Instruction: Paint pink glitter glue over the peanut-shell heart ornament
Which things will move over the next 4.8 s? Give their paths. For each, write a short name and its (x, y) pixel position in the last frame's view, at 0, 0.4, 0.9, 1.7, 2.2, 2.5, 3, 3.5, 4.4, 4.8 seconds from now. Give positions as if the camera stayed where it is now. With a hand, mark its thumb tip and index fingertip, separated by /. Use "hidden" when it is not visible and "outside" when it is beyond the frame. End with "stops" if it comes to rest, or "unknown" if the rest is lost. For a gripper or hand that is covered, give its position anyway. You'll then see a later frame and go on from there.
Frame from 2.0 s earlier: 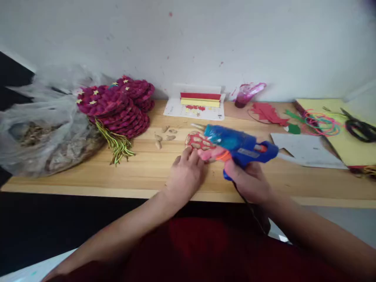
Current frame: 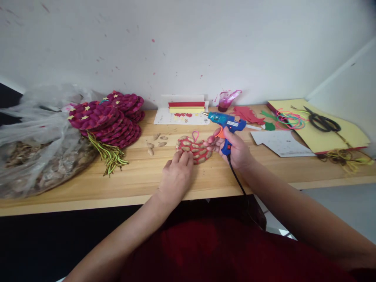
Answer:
blue hot glue gun: (227, 123) (225, 127) (224, 128) (230, 125) (226, 142) stops
peanut shell half: hidden hidden hidden (197, 146) (189, 137) (190, 135) stops
left hand: (186, 165)/(191, 154) (183, 154)/(185, 149) (192, 156)/(193, 158) (196, 148)/(196, 149) (192, 134)/(190, 138) (192, 133)/(190, 135) (193, 133)/(190, 136) (192, 133)/(190, 135) (192, 133)/(190, 135) (190, 132)/(188, 133)
right hand: (224, 128)/(218, 136) (222, 130)/(215, 138) (220, 130)/(213, 138) (224, 131)/(217, 137) (220, 151)/(212, 152) (220, 149)/(214, 154) (218, 151)/(214, 157) stops

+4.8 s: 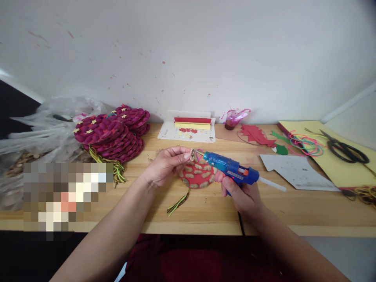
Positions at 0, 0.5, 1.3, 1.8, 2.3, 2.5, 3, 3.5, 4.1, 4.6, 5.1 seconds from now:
blue hot glue gun: (231, 169) (229, 174) (229, 174) (229, 174) (235, 157) (231, 157) (224, 157) stops
peanut shell half: (192, 154) (189, 150) (189, 150) (189, 150) (197, 164) (202, 179) hidden hidden hidden hidden hidden
left hand: (193, 156)/(191, 154) (190, 151)/(187, 154) (190, 152)/(186, 155) (190, 152)/(186, 156) (199, 167)/(196, 164) (196, 177)/(199, 178) (198, 178)/(199, 181) (197, 178)/(197, 181) (198, 179)/(197, 181) (197, 179)/(198, 180) (193, 170)/(197, 174)
right hand: (223, 176)/(221, 185) (221, 183)/(215, 186) (220, 183)/(217, 190) (220, 181)/(219, 189) (226, 163)/(220, 168) (224, 160)/(218, 168) (217, 161)/(213, 169) (217, 162)/(213, 172) (217, 162)/(213, 170) (217, 162)/(213, 172) (216, 162)/(213, 169)

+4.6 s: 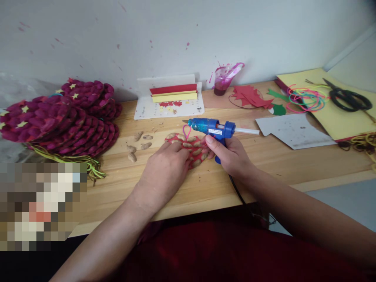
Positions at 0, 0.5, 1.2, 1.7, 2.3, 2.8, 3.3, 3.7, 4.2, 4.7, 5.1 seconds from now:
left hand: (187, 159)/(189, 160) (180, 151)/(186, 154) (172, 143)/(179, 143) (162, 148)/(174, 145) (177, 174)/(183, 156) (195, 179)/(191, 161) (189, 176)/(194, 163) (187, 173)/(192, 163) (189, 175)/(192, 163) (178, 177)/(182, 160) (195, 180)/(188, 161)
right hand: (206, 137)/(204, 149) (204, 136)/(203, 145) (205, 136)/(203, 146) (205, 135)/(203, 145) (206, 136)/(202, 146) (206, 135)/(201, 146) (205, 136)/(199, 142) (205, 136)/(200, 142) (206, 137)/(202, 143) stops

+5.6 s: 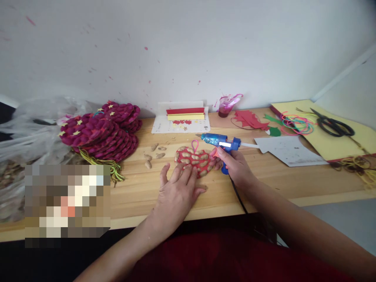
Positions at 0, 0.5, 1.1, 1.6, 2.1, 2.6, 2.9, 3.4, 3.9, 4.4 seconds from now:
blue hot glue gun: (222, 143) (227, 142) (227, 141) (230, 141) (230, 140) (228, 140) stops
left hand: (201, 184)/(197, 170) (204, 186)/(198, 171) (206, 186)/(197, 172) (203, 186)/(198, 170) (199, 186)/(198, 166) (207, 190)/(202, 166) (211, 191)/(200, 166) stops
right hand: (217, 147)/(211, 155) (219, 147)/(213, 154) (221, 144)/(218, 151) (224, 143)/(217, 151) (224, 142)/(217, 152) (223, 142)/(216, 153) (222, 143)/(216, 151) stops

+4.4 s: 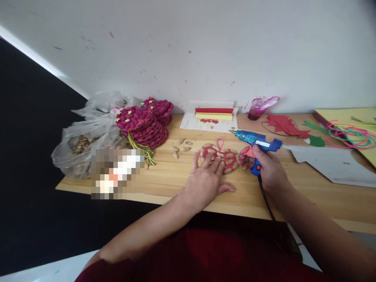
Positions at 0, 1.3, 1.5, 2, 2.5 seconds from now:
smartphone: (118, 174) (118, 174) (118, 174) (125, 164) (126, 166)
left hand: (235, 188)/(224, 163) (107, 155)/(94, 156) (119, 150)/(105, 150) (132, 161)/(120, 151) (132, 168)/(120, 153)

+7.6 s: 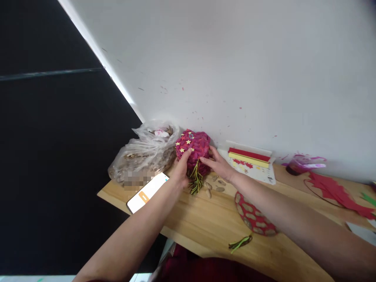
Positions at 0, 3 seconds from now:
stack of magenta ornaments with stars and tassels: (191, 149) (154, 118)
right hand: (199, 157)/(202, 145) (170, 122)/(169, 113)

